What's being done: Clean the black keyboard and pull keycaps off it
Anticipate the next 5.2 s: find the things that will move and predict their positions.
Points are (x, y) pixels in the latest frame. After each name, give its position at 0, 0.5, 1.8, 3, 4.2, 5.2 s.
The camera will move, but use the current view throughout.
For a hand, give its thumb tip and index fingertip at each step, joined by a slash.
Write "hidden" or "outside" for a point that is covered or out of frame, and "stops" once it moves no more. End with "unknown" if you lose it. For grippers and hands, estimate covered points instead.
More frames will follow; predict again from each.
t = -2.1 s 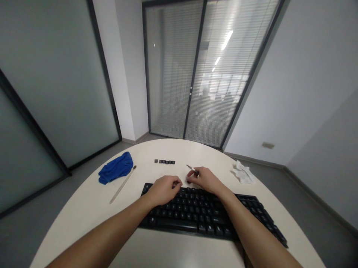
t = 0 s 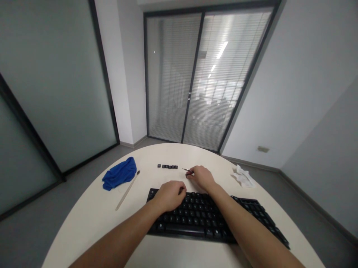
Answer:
wire keycap puller: (189, 171) (181, 165) (193, 175) stops
black keycap: (187, 176) (181, 167) stops
right hand: (189, 176)/(189, 175) (182, 168)/(183, 167) (186, 172)/(187, 181) stops

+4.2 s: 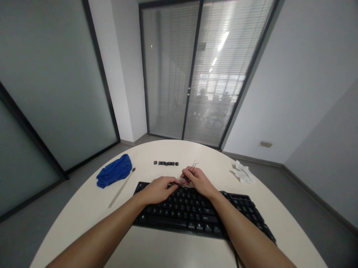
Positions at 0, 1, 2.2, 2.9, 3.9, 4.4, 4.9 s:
wire keycap puller: (189, 173) (189, 173) (190, 169) (188, 177) (192, 165) (184, 160) (184, 160)
black keycap: hidden (179, 184) (176, 181) (175, 179) (187, 170) (182, 163) (181, 164)
left hand: (178, 187)/(183, 186) (177, 186)/(182, 185) (176, 184)/(178, 176) (175, 182)/(174, 169) (175, 185)/(177, 185) stops
right hand: (183, 169)/(181, 178) (183, 168)/(182, 176) (189, 163)/(185, 171) (177, 181)/(176, 178) (191, 172)/(188, 170) (184, 165)/(182, 163) (182, 165)/(182, 160)

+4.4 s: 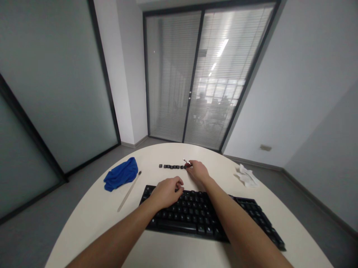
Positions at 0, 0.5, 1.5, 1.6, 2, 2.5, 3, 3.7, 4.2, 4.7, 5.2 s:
wire keycap puller: (189, 163) (189, 164) (203, 179) (201, 179) (199, 178) (199, 179) (198, 179) (196, 184) (197, 175) (194, 165) (188, 164)
black keycap: hidden hidden hidden hidden hidden (186, 188) (186, 187) (187, 184) (194, 178) (194, 169) (188, 167)
left hand: (182, 188)/(183, 186) (182, 188)/(183, 187) (188, 196)/(190, 193) (187, 196)/(190, 193) (188, 197)/(193, 195) (187, 192)/(189, 188) (187, 186)/(191, 187) (186, 185)/(186, 184) (185, 187)/(186, 186) stops
right hand: (189, 169)/(187, 167) (187, 168)/(187, 163) (194, 175)/(196, 183) (192, 178)/(195, 186) (193, 176)/(193, 182) (193, 179)/(191, 182) (192, 180)/(191, 184) (188, 188)/(184, 184) (196, 180)/(195, 178) (196, 170)/(196, 168) (190, 168)/(190, 166)

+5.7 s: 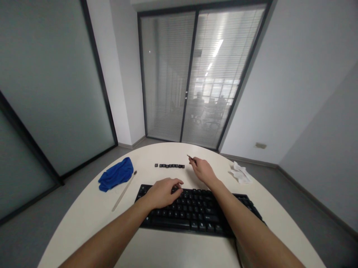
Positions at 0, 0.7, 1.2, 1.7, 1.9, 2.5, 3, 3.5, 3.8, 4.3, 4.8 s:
wire keycap puller: (192, 160) (204, 176) (201, 177) (202, 175) (202, 173) (198, 178) (199, 176) (200, 175) (197, 175) (194, 176) (191, 175)
black keycap: hidden hidden hidden hidden hidden hidden hidden hidden (185, 187) (179, 185) (177, 178)
left hand: (182, 190)/(184, 185) (183, 193)/(186, 191) (182, 193)/(186, 191) (182, 193)/(186, 191) (182, 193)/(186, 191) (182, 193)/(186, 191) (182, 193)/(186, 191) (183, 192)/(185, 189) (184, 195)/(184, 186) (181, 189)/(183, 187) (180, 182)/(183, 179)
right hand: (190, 160)/(191, 163) (197, 171)/(199, 178) (193, 176)/(195, 182) (196, 170)/(196, 179) (197, 170)/(196, 179) (191, 177)/(193, 185) (191, 174)/(192, 186) (194, 171)/(193, 181) (189, 174)/(184, 179) (186, 177)/(183, 178) (189, 174)/(188, 173)

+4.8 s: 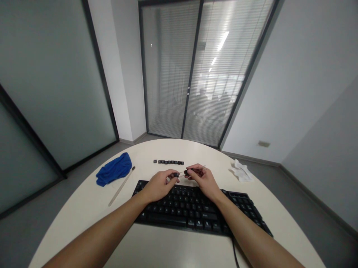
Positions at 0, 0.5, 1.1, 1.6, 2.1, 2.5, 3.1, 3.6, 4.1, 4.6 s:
wire keycap puller: (190, 172) (188, 174) (189, 175) (193, 176) (189, 179) (196, 171) (190, 160) (187, 161) (206, 165) (205, 174)
black keycap: (176, 175) (175, 178) (178, 177) (177, 175) (179, 178) (191, 175) (188, 164) stops
left hand: (178, 179)/(181, 176) (178, 181)/(177, 186) (178, 176)/(182, 176) (177, 173)/(177, 173) (180, 179)/(178, 177) (180, 189)/(180, 186) (179, 188)/(180, 186) (179, 188)/(180, 187) (181, 189)/(185, 189) (181, 190)/(184, 189)
right hand: (188, 171)/(187, 170) (187, 174)/(185, 173) (184, 176)/(183, 177) (186, 174)/(182, 173) (182, 181)/(180, 177) (194, 176)/(193, 175) (191, 165)/(189, 162) (188, 165)/(186, 161) (201, 157)/(199, 168) (198, 170)/(197, 181)

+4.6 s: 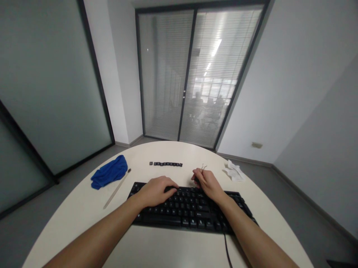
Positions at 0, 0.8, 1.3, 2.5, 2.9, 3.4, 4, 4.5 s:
wire keycap puller: (200, 174) (198, 177) (195, 177) (195, 182) (197, 182) (192, 184) (193, 169) (187, 160)
black keycap: hidden hidden (181, 183) (179, 181) (180, 179) (182, 182) (192, 174) (185, 166)
left hand: (176, 190)/(180, 189) (173, 190)/(175, 189) (182, 186)/(185, 182) (179, 179)/(181, 180) (180, 178)/(178, 175) (183, 181)/(182, 178) (184, 193)/(184, 190) (183, 193)/(184, 190)
right hand: (193, 170)/(192, 181) (192, 172)/(190, 181) (188, 174)/(184, 179) (186, 183)/(180, 183) (191, 178)/(184, 177) (185, 185)/(182, 181) (194, 174)/(194, 173) (188, 166)/(188, 164)

